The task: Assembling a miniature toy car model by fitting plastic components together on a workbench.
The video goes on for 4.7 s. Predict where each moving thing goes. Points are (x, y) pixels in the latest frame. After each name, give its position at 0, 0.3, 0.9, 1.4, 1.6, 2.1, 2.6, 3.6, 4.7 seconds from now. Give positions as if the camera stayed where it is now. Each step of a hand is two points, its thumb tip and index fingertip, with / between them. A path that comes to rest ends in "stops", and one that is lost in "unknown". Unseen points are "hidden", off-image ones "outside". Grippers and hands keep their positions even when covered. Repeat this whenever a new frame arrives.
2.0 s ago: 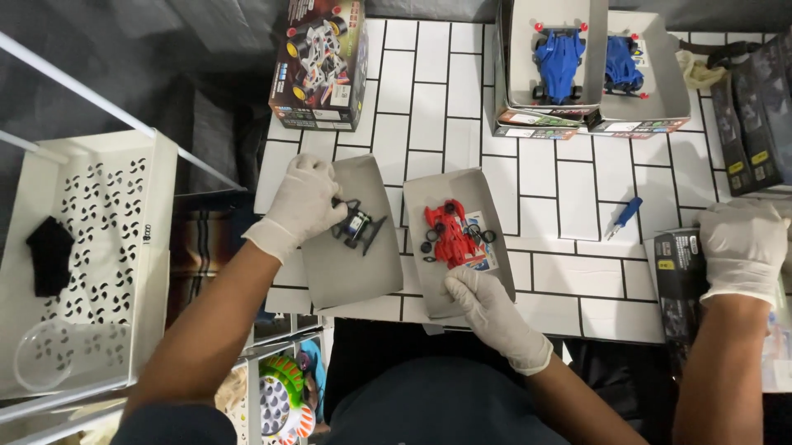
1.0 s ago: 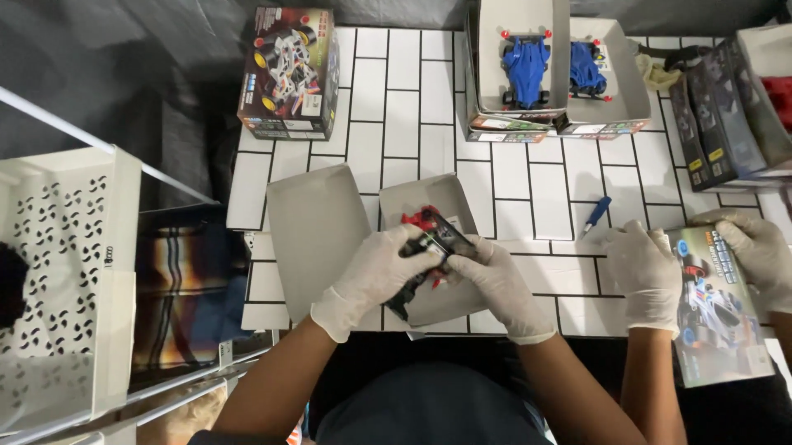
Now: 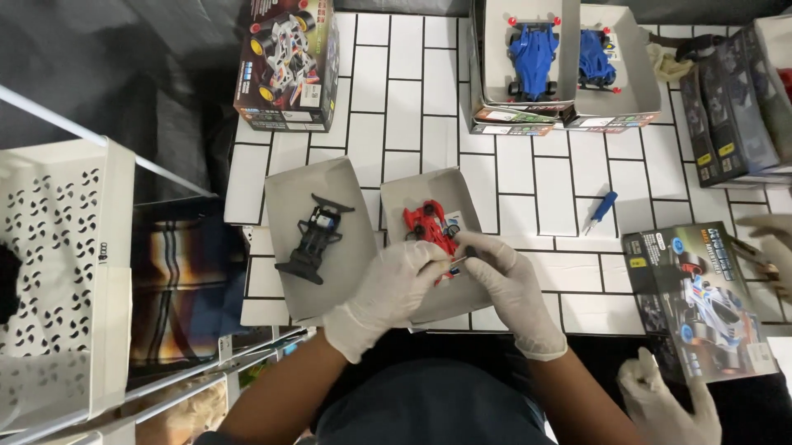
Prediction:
black toy car chassis: (314, 239) (314, 239) (314, 239) (314, 239) (314, 239) (314, 239) (314, 239) (322, 224) (391, 279)
left hand: (452, 266)/(451, 262) (459, 270)/(441, 244) (392, 230)/(389, 217) (443, 247)/(451, 243) (444, 246)/(451, 244) (450, 232)/(462, 243) (437, 230)/(455, 231) (332, 237)/(309, 216) (411, 278)/(417, 255)
right hand: (462, 261)/(462, 234) (455, 256)/(448, 261) (456, 255)/(461, 237) (434, 273)/(445, 260) (440, 270)/(446, 247) (444, 256)/(442, 242) (439, 246)/(440, 235) (446, 254)/(442, 260) (432, 248)/(437, 250)

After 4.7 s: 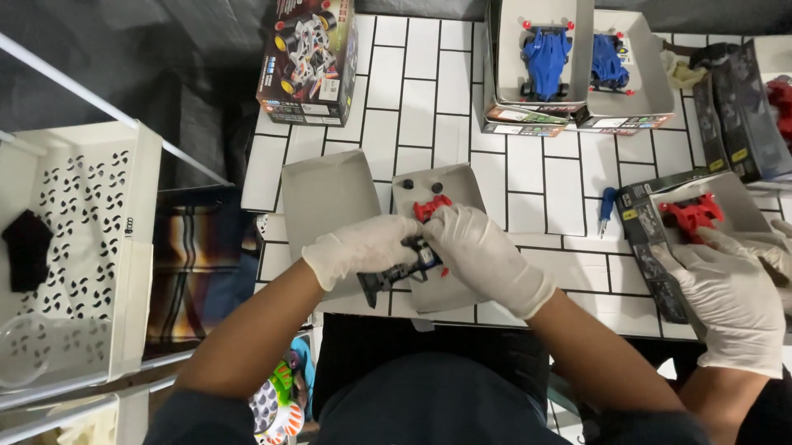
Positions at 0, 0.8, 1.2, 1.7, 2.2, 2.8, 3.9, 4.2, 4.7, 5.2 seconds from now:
black toy car chassis: (402, 262) (425, 239) (430, 249) (433, 242) (437, 239) (436, 236) (439, 270) (434, 258) stops
small electric motor: hidden (435, 217) (441, 224) (437, 220) (442, 221) (439, 215) (429, 289) (432, 276) stops
left hand: (421, 261)/(428, 240) (441, 218)/(442, 201) (439, 227)/(447, 214) (436, 227)/(440, 215) (440, 227)/(438, 216) (437, 223)/(438, 211) (430, 235)/(463, 237) (437, 229)/(440, 205) (449, 247)/(450, 217) (441, 244)/(440, 221)
right hand: (443, 235)/(448, 237) (434, 251)/(435, 234) (432, 250)/(431, 241) (434, 246)/(430, 237) (437, 249)/(433, 236) (442, 244)/(443, 230) (450, 233)/(442, 213) (453, 232)/(453, 222) (454, 235)/(444, 224) (453, 234)/(442, 226)

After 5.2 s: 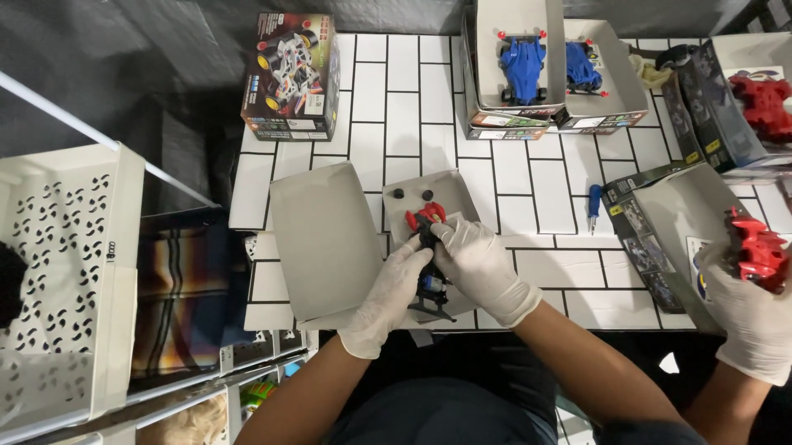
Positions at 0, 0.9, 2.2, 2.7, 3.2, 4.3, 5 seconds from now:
black toy car chassis: (429, 268) (428, 261) (429, 268) (409, 251) (422, 259) (424, 262) (409, 236)
small electric motor: (431, 283) (425, 282) (427, 286) (409, 268) (423, 279) (424, 283) (411, 257)
left hand: (436, 249)/(434, 228) (433, 248)/(434, 226) (434, 232)/(443, 231) (412, 222)/(414, 222) (418, 221)/(411, 223) (413, 234)/(421, 242) (396, 198)/(389, 204)
right hand: (447, 240)/(435, 233) (428, 240)/(427, 225) (440, 240)/(432, 229) (462, 212)/(453, 202) (435, 235)/(437, 236) (433, 239)/(435, 239) (464, 234)/(456, 230)

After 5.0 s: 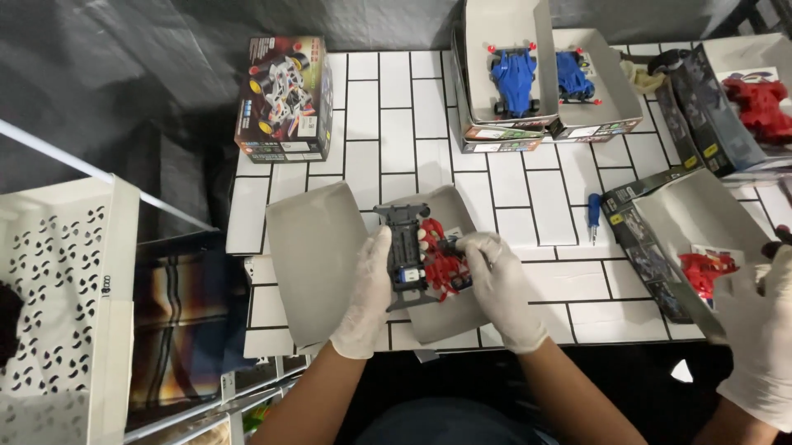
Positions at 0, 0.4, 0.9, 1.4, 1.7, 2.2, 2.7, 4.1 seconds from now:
black toy car chassis: (406, 253) (430, 245) (434, 254) (433, 261) (435, 266) (447, 260) (439, 252) (327, 259)
small electric motor: (408, 274) (434, 268) (438, 278) (434, 287) (434, 289) (442, 284) (439, 275) (447, 281)
left hand: (390, 217)/(385, 221) (406, 218)/(443, 216) (439, 263)/(440, 279) (430, 266)/(432, 280) (436, 268)/(441, 265) (454, 300)/(464, 262) (448, 285)/(458, 251) (393, 272)/(376, 238)
right hand: (462, 248)/(454, 245) (439, 275)/(437, 262) (457, 276)/(455, 267) (449, 286)/(457, 285) (452, 288)/(460, 289) (459, 282)/(459, 284) (451, 280)/(452, 272) (458, 284)/(455, 282)

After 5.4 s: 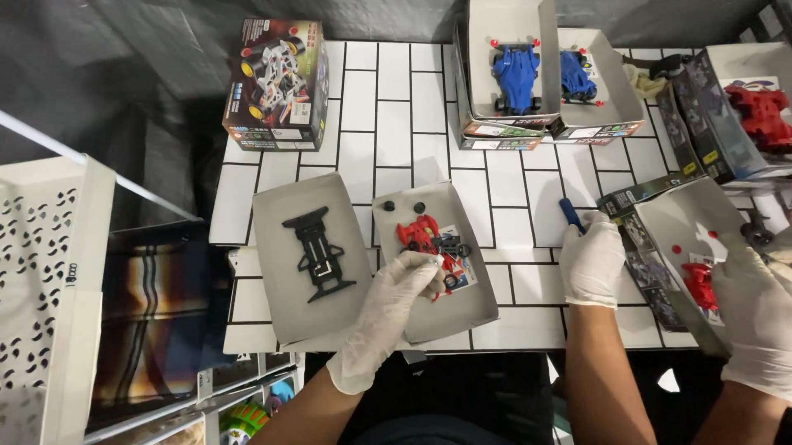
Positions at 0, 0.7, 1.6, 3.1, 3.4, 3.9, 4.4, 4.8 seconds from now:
blue screwdriver: (572, 216) (496, 271) (453, 291) hidden hidden (524, 255) (532, 240) (527, 238)
small electric motor: (436, 262) (437, 258) (436, 273) hidden hidden (431, 267) (428, 273) (448, 285)
left hand: (436, 266)/(441, 266) (435, 261)/(442, 265) (432, 271)/(445, 270) (411, 270)/(424, 261) (412, 270)/(427, 259) (422, 263)/(435, 252) (442, 280)/(439, 265) (431, 270)/(414, 264)
right hand: (574, 232)/(584, 223) (519, 256)/(514, 249) (447, 292)/(437, 285) (427, 281)/(421, 267) (429, 277)/(426, 261) (513, 259)/(515, 244) (523, 237)/(526, 227) (516, 233)/(523, 222)

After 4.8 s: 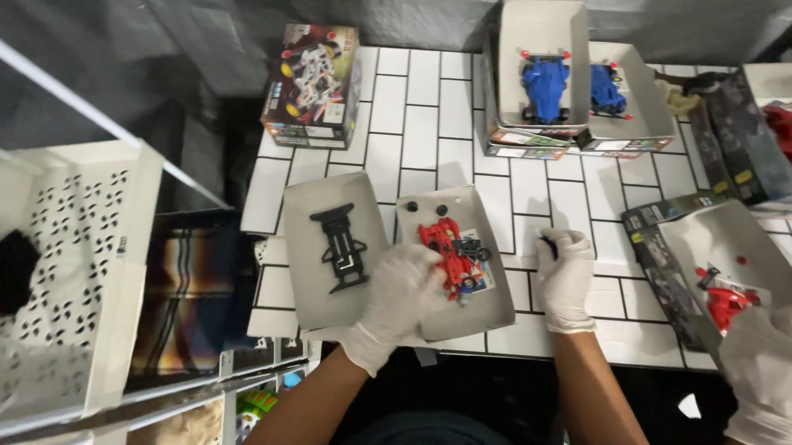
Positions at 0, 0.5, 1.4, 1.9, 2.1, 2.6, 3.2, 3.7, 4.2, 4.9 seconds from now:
black toy car chassis: (340, 248) (348, 246) (426, 249) (429, 249) (432, 249) (425, 245) (440, 251) (437, 254) (431, 249) (443, 254)
left hand: (451, 269)/(434, 263) (352, 248)/(320, 227) (428, 243)/(426, 215) (434, 243)/(437, 218) (447, 239)/(439, 219) (431, 225)/(431, 208) (438, 239)/(448, 220) (437, 244)/(440, 221) (434, 241)/(436, 221) (433, 243)/(425, 225)
right hand: (537, 241)/(545, 230) (571, 237)/(558, 238) (440, 290)/(439, 260) (438, 283)/(438, 269) (440, 282)/(441, 281) (462, 272)/(457, 247) (443, 279)/(444, 259) (438, 279)/(435, 268) (435, 273)/(439, 272) (478, 267)/(478, 266)

